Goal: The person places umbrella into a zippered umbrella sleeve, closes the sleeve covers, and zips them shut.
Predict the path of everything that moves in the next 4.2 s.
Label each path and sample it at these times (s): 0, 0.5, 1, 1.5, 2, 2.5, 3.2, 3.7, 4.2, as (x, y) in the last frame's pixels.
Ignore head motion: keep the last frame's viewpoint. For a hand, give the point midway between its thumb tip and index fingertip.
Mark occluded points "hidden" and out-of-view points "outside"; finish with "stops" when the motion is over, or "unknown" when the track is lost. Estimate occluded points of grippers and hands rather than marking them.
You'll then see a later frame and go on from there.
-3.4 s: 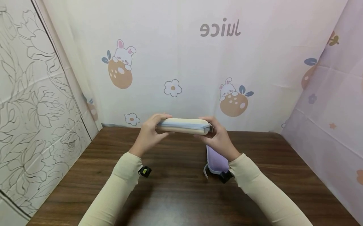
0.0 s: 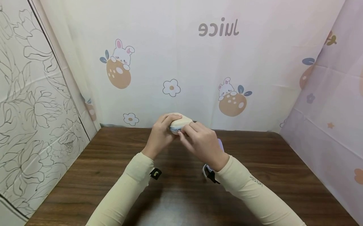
left hand: (186, 125) (185, 125) (184, 124) (182, 124) (181, 124) (180, 124) (180, 126) (179, 128) (184, 131)
right hand: (189, 134) (193, 133) (195, 132) (196, 132) (199, 132) (202, 130) (202, 130) (206, 121) (205, 117)

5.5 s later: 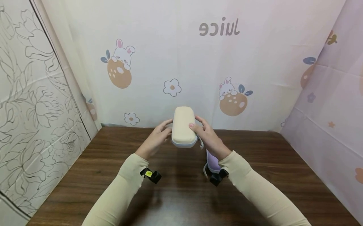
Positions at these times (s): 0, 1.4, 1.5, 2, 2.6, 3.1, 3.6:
cream zippered umbrella case: (184, 127) (177, 151) (177, 152) stops
left hand: (180, 123) (178, 148) (178, 149) (178, 150) (176, 151) (174, 149) (175, 143)
right hand: (199, 119) (188, 151) (187, 152) (185, 155) (185, 157) (187, 155) (191, 149)

